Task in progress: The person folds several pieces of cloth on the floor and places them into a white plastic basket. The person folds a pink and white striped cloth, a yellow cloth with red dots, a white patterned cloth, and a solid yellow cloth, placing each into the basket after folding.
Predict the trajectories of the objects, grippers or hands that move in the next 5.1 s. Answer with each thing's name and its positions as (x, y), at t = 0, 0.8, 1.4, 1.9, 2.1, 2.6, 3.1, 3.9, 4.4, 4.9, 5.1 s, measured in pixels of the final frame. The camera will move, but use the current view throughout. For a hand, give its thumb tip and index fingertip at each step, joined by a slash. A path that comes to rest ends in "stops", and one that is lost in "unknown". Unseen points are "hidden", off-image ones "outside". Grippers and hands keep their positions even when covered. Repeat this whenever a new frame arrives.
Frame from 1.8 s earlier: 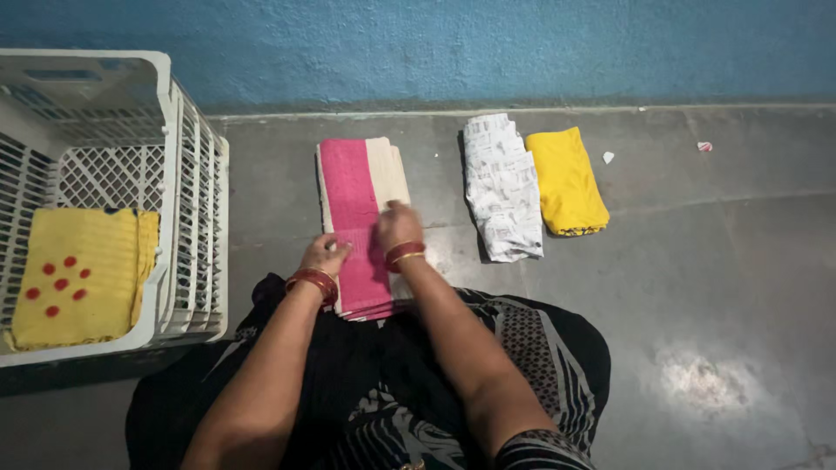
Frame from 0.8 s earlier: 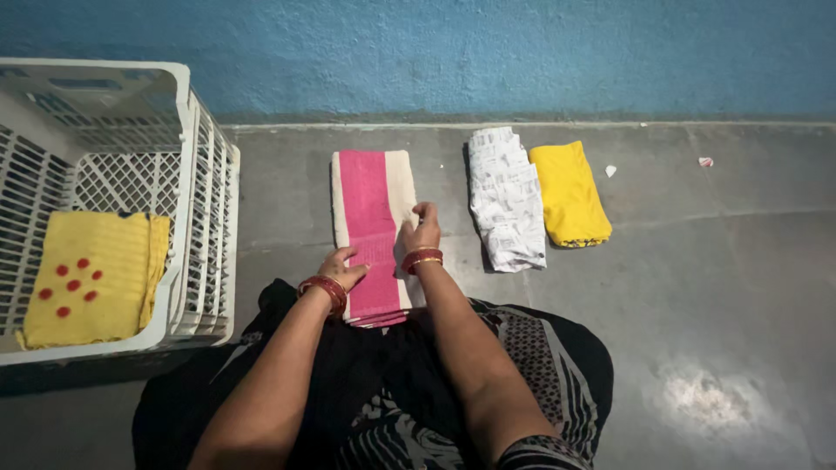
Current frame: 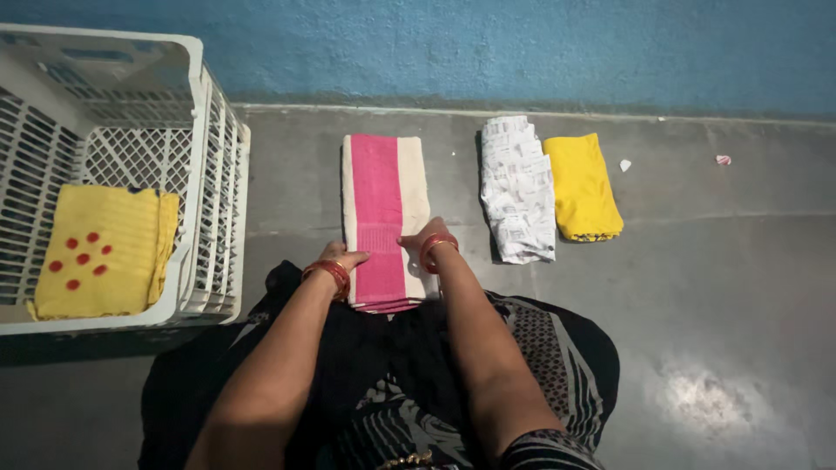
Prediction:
pink and white striped cloth: (388, 219) (384, 215) (378, 216) (368, 215) (367, 214) (357, 216) (343, 206) (96, 198) (173, 219) stops
left hand: (368, 254)/(360, 252) (367, 226)/(376, 240) (362, 220)/(378, 224) (371, 241)/(354, 214) (368, 230)/(345, 202) (364, 259)/(323, 215) (327, 239)/(310, 204) (126, 227)/(68, 203) (182, 185)/(166, 159) (398, 299)/(391, 282) (395, 293)/(387, 278)
right hand: (398, 241)/(427, 239) (391, 233)/(419, 240) (398, 219)/(393, 221) (381, 230)/(397, 200) (370, 223)/(381, 211) (364, 207)/(358, 219) (409, 202)/(408, 213) (390, 217)/(392, 227) (397, 217)/(401, 223) (431, 215)/(443, 207) (441, 215)/(454, 205)

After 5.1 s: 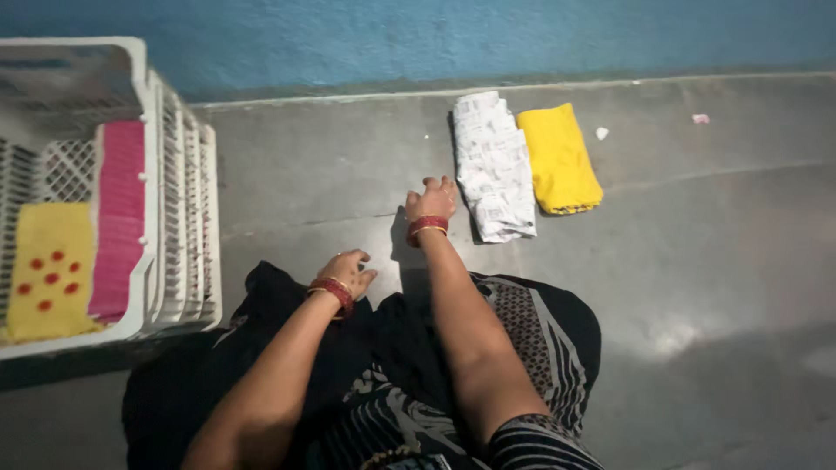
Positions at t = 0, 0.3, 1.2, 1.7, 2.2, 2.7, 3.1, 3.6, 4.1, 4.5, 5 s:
white patterned cloth: (494, 167) (494, 167) (375, 204) (369, 211) (380, 215) (375, 217) (373, 214) (370, 213) (368, 206) (369, 203) (341, 217)
left hand: (372, 274)/(364, 260) (379, 267)/(368, 254) (357, 241)/(350, 216) (376, 280)/(381, 264) (379, 269)/(389, 251) (359, 251)/(346, 244) (370, 246)/(373, 238) (377, 257)/(354, 221) (365, 265)/(350, 222) (383, 265)/(345, 226) (323, 242)/(317, 214)
right hand: (414, 192)/(427, 181) (472, 193)/(480, 181) (366, 259)/(363, 244) (355, 218)/(357, 184) (377, 202)/(384, 183) (389, 223)/(417, 221) (382, 229)/(391, 219) (374, 241)/(399, 212) (359, 244)/(372, 225) (349, 217)/(355, 228) (381, 227)/(387, 231)

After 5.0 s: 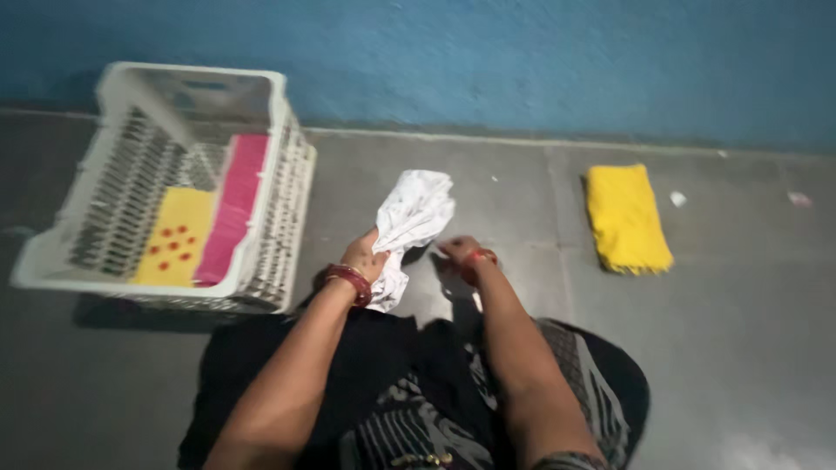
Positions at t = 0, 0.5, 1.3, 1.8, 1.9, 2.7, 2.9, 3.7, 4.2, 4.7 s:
white patterned cloth: (405, 232) (180, 144) (177, 213) stops
solid yellow cloth: (627, 219) (627, 219) (627, 219) (627, 219) (638, 210) (562, 211) (487, 231) (432, 250) (430, 256) (427, 261)
left hand: (387, 250)/(386, 225) (146, 188)/(140, 164) (311, 204)/(296, 155) (433, 303)/(430, 281) (437, 302)/(435, 280) (435, 290)/(429, 270) (428, 279)/(421, 263) (428, 292)/(427, 273) (424, 320)/(426, 302) (413, 279)/(388, 258)
right hand: (440, 247)/(445, 252) (442, 249)/(451, 252) (432, 249)/(441, 246) (574, 247)/(585, 227) (602, 239)/(623, 230) (528, 246)/(533, 233) (458, 281)/(462, 264) (452, 267)/(464, 263) (456, 260)/(468, 261) (439, 252)/(452, 268)

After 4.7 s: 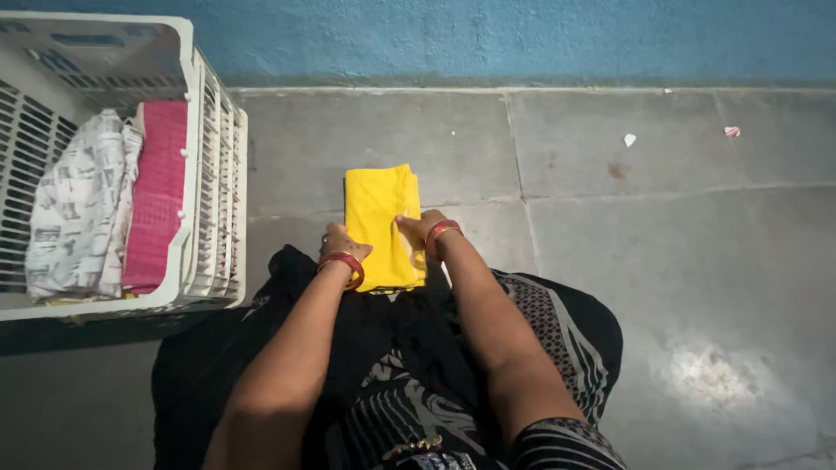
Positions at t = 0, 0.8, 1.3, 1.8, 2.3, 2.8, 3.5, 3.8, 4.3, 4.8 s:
solid yellow cloth: (384, 227) (383, 219) (381, 219) (381, 220) (386, 201) (375, 211) (213, 140) (39, 122) (109, 195) (109, 195)
left hand: (371, 248)/(343, 229) (368, 235)/(352, 240) (373, 253)/(349, 231) (380, 253)/(362, 239) (366, 227)/(368, 208) (376, 253)/(356, 220) (194, 185)/(175, 147) (48, 162)/(24, 138) (106, 208)/(36, 172) (341, 312)/(330, 271)
right hand: (396, 217)/(411, 233) (418, 227)/(428, 226) (425, 265)/(434, 255) (389, 247)/(417, 236) (376, 226)/(391, 213) (371, 231)/(373, 223) (389, 208)/(390, 214) (389, 216)/(391, 219) (382, 214)/(383, 215) (375, 225)/(376, 224)

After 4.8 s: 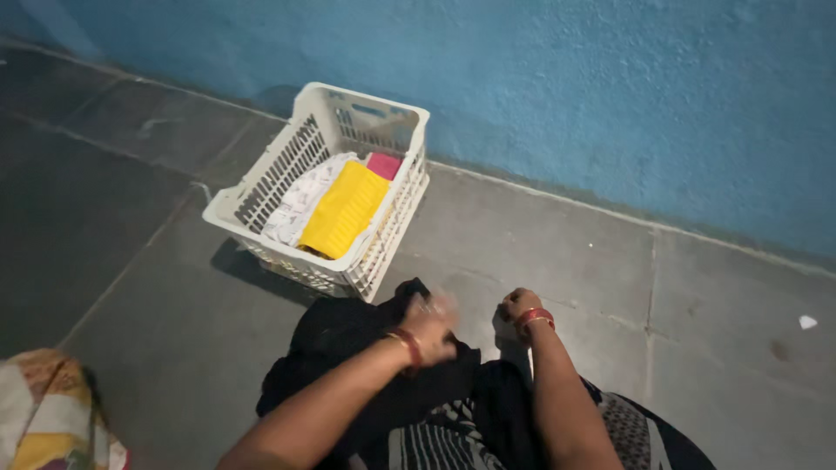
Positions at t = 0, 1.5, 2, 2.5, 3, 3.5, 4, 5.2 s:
left hand: (451, 352)/(456, 315) (378, 261)/(366, 227) (358, 261)/(358, 247) (359, 264)/(357, 246) (360, 264)/(359, 245) (358, 253)/(356, 236) (362, 241)/(356, 241) (361, 243)/(357, 237)
right hand: (504, 299)/(505, 300) (491, 338)/(491, 326) (488, 334)/(488, 320) (488, 333)/(487, 324) (487, 330)/(486, 322) stops

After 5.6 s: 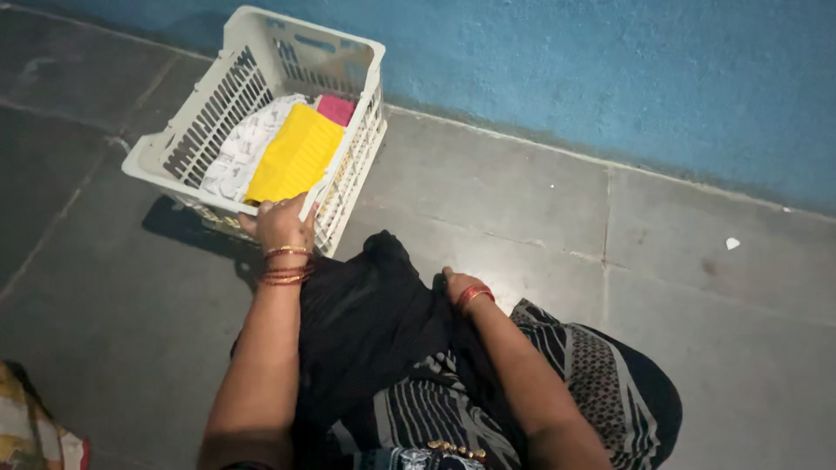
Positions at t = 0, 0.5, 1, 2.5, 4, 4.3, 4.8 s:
solid yellow cloth: (295, 155) (295, 155) (295, 155) (417, 157) (484, 225) (486, 228) (468, 236)
left hand: (315, 204)/(310, 200) (313, 210)/(301, 205) (258, 147)/(254, 145) (399, 159)/(406, 134) (485, 275)/(486, 246) (489, 278)/(487, 236) (425, 229)/(423, 224)
right hand: (451, 281)/(447, 272) (444, 279)/(442, 274) (450, 290)/(441, 278) (476, 221)/(448, 227) (497, 262)/(513, 253) (485, 250)/(499, 234) (499, 252)/(503, 254)

